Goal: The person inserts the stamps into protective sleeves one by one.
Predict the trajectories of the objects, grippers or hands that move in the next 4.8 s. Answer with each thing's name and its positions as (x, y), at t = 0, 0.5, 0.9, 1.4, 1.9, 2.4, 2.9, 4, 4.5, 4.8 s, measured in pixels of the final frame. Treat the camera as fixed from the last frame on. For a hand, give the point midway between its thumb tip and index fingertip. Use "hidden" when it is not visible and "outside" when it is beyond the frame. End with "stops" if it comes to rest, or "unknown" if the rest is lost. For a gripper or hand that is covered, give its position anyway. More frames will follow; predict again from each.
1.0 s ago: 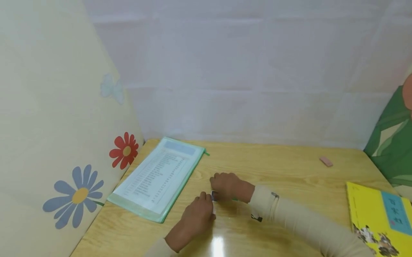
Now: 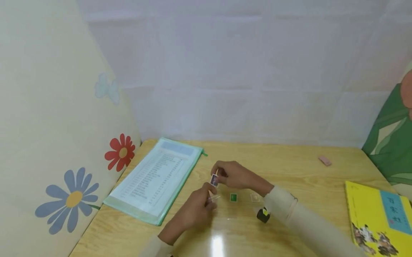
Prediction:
purple postage stamp: (214, 181) (224, 165) (229, 161) (229, 161) (229, 159) stops
clear plastic stamp sleeve: (213, 197) (215, 180) (219, 174) (218, 173) (219, 173) (220, 172) (221, 173) (221, 169) stops
left hand: (203, 196) (207, 177) (210, 171) stops
right hand: (201, 177) (213, 162) (219, 159) (219, 158) (219, 157) (218, 155) (216, 155) stops

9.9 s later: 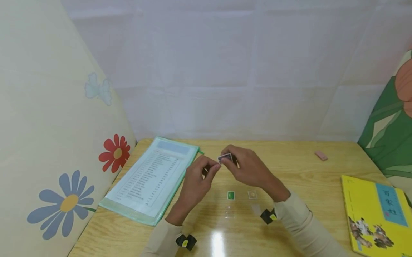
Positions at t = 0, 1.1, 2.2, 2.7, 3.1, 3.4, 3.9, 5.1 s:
purple postage stamp: (225, 158) (223, 158) (219, 161) (216, 164) (216, 165) (215, 165) (215, 165) (212, 194)
clear plastic stamp sleeve: (217, 166) (216, 164) (216, 164) (216, 164) (215, 165) (215, 165) (215, 166) (212, 194)
left hand: (206, 166) (206, 165) (206, 165) (206, 166) (206, 166) (206, 167) (207, 166) (198, 188)
right hand: (207, 159) (206, 159) (210, 157) (208, 160) (208, 160) (207, 163) (207, 163) (213, 177)

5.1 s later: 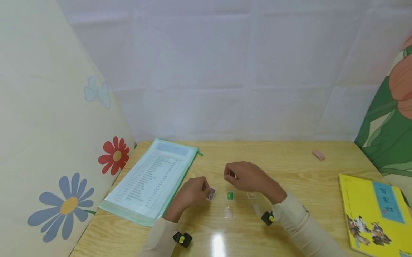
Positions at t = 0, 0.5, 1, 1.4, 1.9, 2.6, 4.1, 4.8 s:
green postage stamp: (230, 196) (230, 196) (230, 196) (230, 196) (231, 197) (232, 198) (230, 186) (230, 187)
clear plastic stamp sleeve: (229, 212) (229, 212) (229, 212) (230, 212) (231, 211) hidden (253, 231) (249, 233)
left hand: (197, 189) (192, 193) (206, 201) (216, 206) (216, 207) (215, 205) (235, 222) (237, 232)
right hand: (212, 178) (214, 188) (214, 193) (214, 192) (214, 191) (217, 190) (217, 179) (217, 180)

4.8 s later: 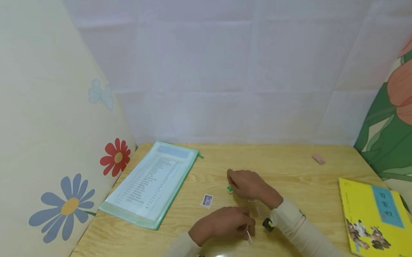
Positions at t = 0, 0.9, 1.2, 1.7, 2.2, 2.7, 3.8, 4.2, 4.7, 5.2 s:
green postage stamp: (230, 189) (229, 188) (229, 186) (227, 183) (225, 180) (223, 178) (225, 164) (225, 168) (225, 171) (221, 172)
clear plastic stamp sleeve: (248, 236) (243, 213) (239, 210) (224, 187) (220, 181) (216, 180) (216, 178) (215, 177) (209, 170) (213, 171)
left hand: (237, 235) (230, 213) (227, 209) (215, 186) (209, 180) (207, 177) (207, 179) (206, 178) (202, 169) (205, 169)
right hand: (218, 182) (217, 182) (217, 180) (216, 173) (213, 179) (211, 178) (213, 167) (212, 164) (211, 170) (209, 169)

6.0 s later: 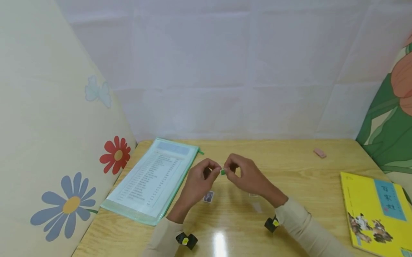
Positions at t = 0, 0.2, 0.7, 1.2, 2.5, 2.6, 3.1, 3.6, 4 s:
green postage stamp: (223, 172) (224, 170) (220, 170) (226, 161) stops
right hand: (211, 170) (212, 167) (209, 169) (214, 159) stops

